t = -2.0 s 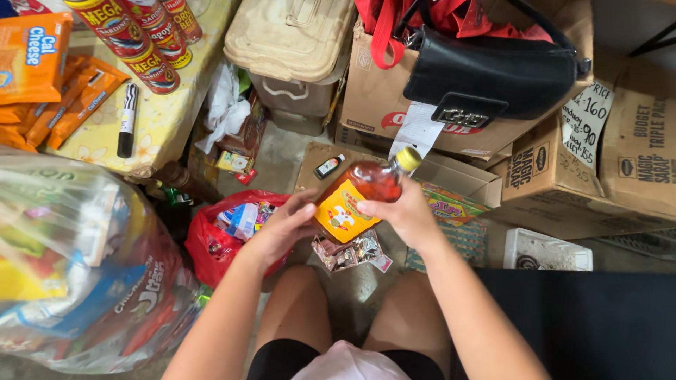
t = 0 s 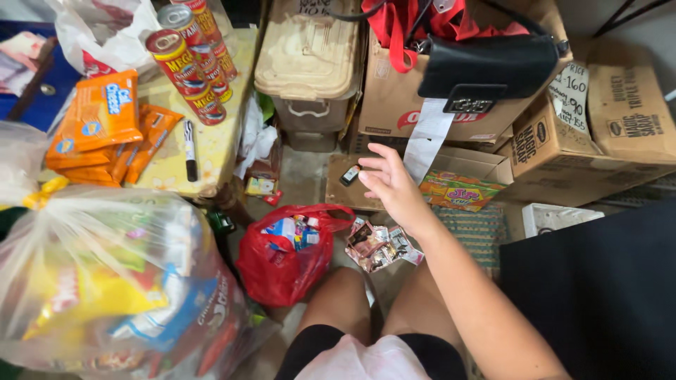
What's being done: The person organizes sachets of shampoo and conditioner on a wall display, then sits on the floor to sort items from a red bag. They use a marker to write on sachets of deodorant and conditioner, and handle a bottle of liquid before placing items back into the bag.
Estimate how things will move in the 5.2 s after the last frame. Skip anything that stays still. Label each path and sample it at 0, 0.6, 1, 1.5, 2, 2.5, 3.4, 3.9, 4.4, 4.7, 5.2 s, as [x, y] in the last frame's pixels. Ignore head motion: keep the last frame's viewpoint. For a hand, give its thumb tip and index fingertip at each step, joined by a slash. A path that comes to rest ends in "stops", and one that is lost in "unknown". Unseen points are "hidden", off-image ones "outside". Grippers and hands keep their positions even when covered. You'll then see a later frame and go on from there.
marker with black-and-white barrel: [189, 146] [189, 146] [189, 146] [189, 146] [189, 146] [189, 146] [421, 217] [492, 237] [499, 245] [483, 235] [412, 208]
black marker cap: [191, 170] [191, 170] [191, 170] [191, 170] [191, 170] [191, 170] [421, 254] [511, 265] [511, 271] [502, 256] [514, 245]
right hand: [365, 174]/[371, 147] [400, 189]/[406, 165] [440, 205]/[446, 184] [454, 203]/[458, 184] [460, 207]/[466, 189] [447, 204]/[454, 182] [450, 252]/[450, 225] [480, 266]/[467, 267] [483, 278]/[488, 281] [483, 267]/[492, 270] [490, 256]/[501, 258]

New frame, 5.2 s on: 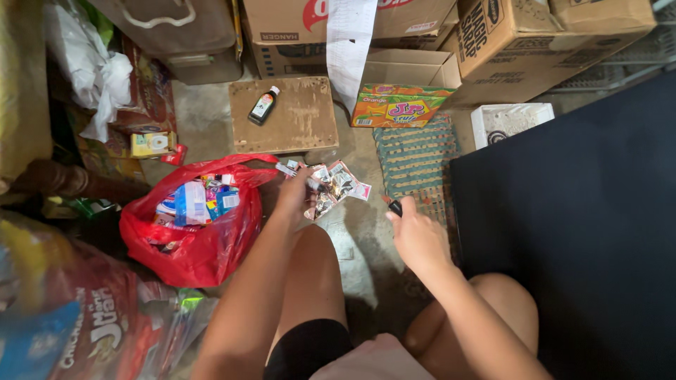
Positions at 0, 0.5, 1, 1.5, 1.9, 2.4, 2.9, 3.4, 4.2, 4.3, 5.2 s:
marker with black-and-white barrel: [297, 175] [329, 181] [334, 138] [594, 240] hidden hidden hidden hidden hidden hidden hidden
black marker cap: [396, 208] [399, 198] [419, 195] [514, 235] outside hidden hidden outside hidden hidden hidden
strip of pink Cream Silk conditioner sachets: [325, 189] [305, 174] [350, 164] [432, 217] outside [547, 316] [604, 287] [590, 279] outside [576, 359] [662, 368]
left hand: [311, 172]/[315, 182] [335, 169]/[322, 176] [339, 137]/[331, 153] [477, 159]/[428, 175] [663, 357]/[598, 307] [361, 205]/[475, 217] [441, 277]/[425, 205] [499, 254]/[453, 197] [583, 324]/[561, 209] outside/[645, 303] outside
right hand: [390, 215]/[405, 211] [388, 205]/[401, 204] [394, 196]/[398, 193] [442, 202]/[426, 183] outside/[566, 189] outside/[558, 209] outside outside outside/[618, 245] outside/[633, 241] outside

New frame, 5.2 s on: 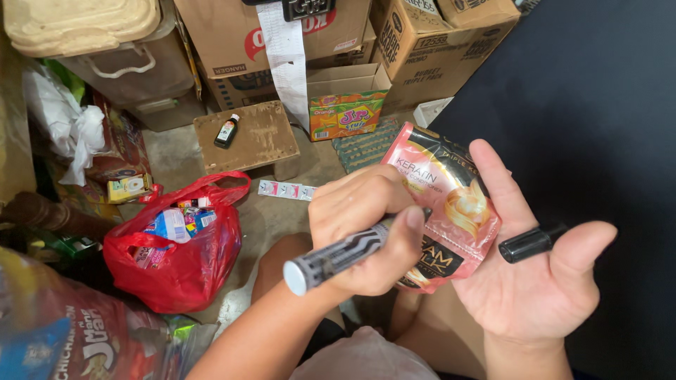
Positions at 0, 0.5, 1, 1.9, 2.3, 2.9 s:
marker with black-and-white barrel: [354, 249] [343, 249] [346, 250] [355, 221] [343, 203] [336, 248]
black marker cap: [526, 245] [529, 246] [531, 248] [561, 209] [508, 250] [500, 251]
strip of pink Cream Silk conditioner sachets: [444, 209] [446, 210] [447, 209] [451, 195] [417, 221] [426, 226]
left hand: [417, 205]/[405, 209] [416, 202]/[404, 208] [422, 203]/[408, 208] [404, 195]/[386, 182] [392, 169]/[369, 166] [400, 213]/[385, 200]
right hand: [608, 230]/[471, 159] [614, 229]/[471, 160] [618, 233]/[474, 161] [632, 192]/[516, 129] [563, 222]/[482, 159] [546, 229]/[438, 177]

